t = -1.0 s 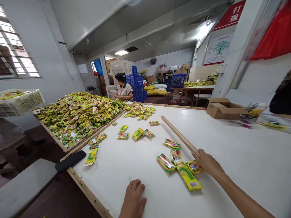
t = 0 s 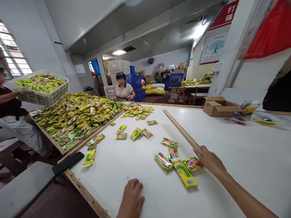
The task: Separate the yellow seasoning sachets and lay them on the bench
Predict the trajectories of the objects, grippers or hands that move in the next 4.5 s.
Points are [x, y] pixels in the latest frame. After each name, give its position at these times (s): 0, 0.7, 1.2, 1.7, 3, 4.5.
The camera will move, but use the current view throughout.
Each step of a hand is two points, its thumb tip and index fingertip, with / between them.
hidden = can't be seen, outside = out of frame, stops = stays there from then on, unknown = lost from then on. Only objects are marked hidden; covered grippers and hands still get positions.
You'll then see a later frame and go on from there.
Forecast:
wooden stick: [183, 131] [194, 145] [210, 143] [182, 126] [200, 163] [272, 209]
yellow-green sachet: [193, 164] [193, 164] [193, 164] [193, 164] [193, 164] outside
yellow-green sachet: hidden [150, 140] [150, 140] [150, 140] [167, 200] [171, 208]
yellow-green sachet: hidden hidden [138, 144] [138, 144] [149, 192] [150, 193]
yellow-green sachet: hidden hidden hidden hidden [167, 179] [170, 184]
yellow-green sachet: [169, 143] [169, 143] [169, 143] [169, 143] [195, 211] outside
bunch of yellow-green sachets: [138, 111] [138, 111] [138, 111] [138, 111] [163, 158] [162, 164]
left hand: [140, 198]/[144, 187] [140, 197]/[144, 187] [120, 161]/[115, 156] unknown
right hand: [195, 148]/[199, 152] [211, 161]/[217, 169] [229, 162]/[233, 170] [193, 138]/[196, 139] [237, 184]/[232, 178] outside

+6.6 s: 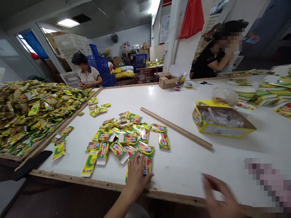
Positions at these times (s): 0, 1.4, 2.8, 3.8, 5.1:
yellow-green sachet: [146, 166] [157, 177] hidden hidden hidden
yellow-green sachet: [129, 170] [129, 170] [138, 165] [152, 176] hidden
yellow-green sachet: [130, 150] [130, 150] [130, 150] [130, 150] [145, 154]
left hand: [149, 172]/[145, 156] [157, 166]/[157, 164] [141, 173]/[136, 158] [151, 165]/[150, 158] [148, 162]/[143, 144]
right hand: [189, 176]/[189, 173] [161, 167]/[160, 165] unknown

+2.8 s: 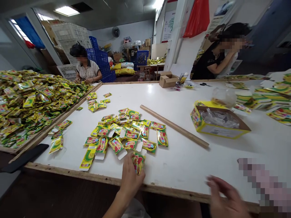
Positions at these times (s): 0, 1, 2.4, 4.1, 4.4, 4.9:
yellow-green sachet: [138, 161] [152, 172] hidden hidden hidden hidden
yellow-green sachet: [130, 145] [130, 145] [146, 150] [151, 170] [149, 170] hidden
left hand: [140, 169]/[136, 154] [151, 161]/[150, 154] [147, 158]/[143, 141] [147, 159]/[147, 158] [146, 160]/[148, 158] [121, 154]/[130, 147]

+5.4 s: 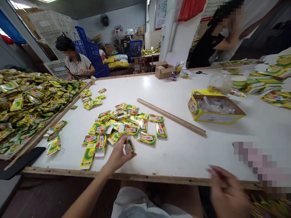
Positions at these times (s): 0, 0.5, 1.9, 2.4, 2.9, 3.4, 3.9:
yellow-green sachet: [129, 146] [150, 162] [152, 165] hidden hidden hidden hidden
yellow-green sachet: [130, 129] [130, 129] [130, 129] [130, 129] [133, 139] [149, 164] [150, 164]
left hand: [133, 153]/[131, 140] [149, 158]/[142, 147] [150, 155]/[152, 154] [127, 134]/[124, 129] [126, 140]/[129, 140] [142, 153]/[144, 152] [149, 156]/[149, 155]

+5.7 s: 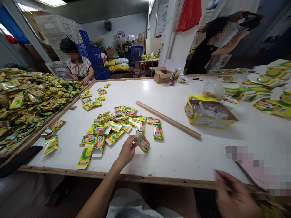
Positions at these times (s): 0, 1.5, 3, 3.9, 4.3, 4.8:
yellow-green sachet: [143, 143] [146, 164] hidden hidden hidden hidden
yellow-green sachet: [114, 137] [114, 137] [127, 144] [145, 162] stops
left hand: [137, 143]/[140, 143] [145, 151]/[145, 152] [126, 148]/[125, 141] [147, 156]/[146, 153] [148, 156]/[148, 151] [147, 153]/[148, 152]
right hand: [218, 175]/[217, 171] [148, 151]/[148, 152] unknown

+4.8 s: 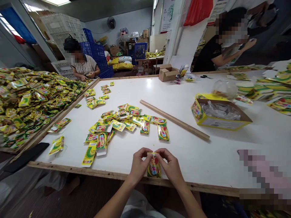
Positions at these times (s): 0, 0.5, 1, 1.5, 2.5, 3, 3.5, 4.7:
yellow-green sachet: [101, 142] [101, 142] [101, 142] [101, 142] [101, 142] [101, 141] [136, 152] [152, 166]
left hand: [153, 154]/[153, 153] [152, 154]/[153, 153] [155, 162]/[153, 154] [155, 166]/[153, 152] [156, 162]/[152, 151] [112, 140]/[103, 134] [125, 156]/[134, 142] [150, 155]/[152, 153]

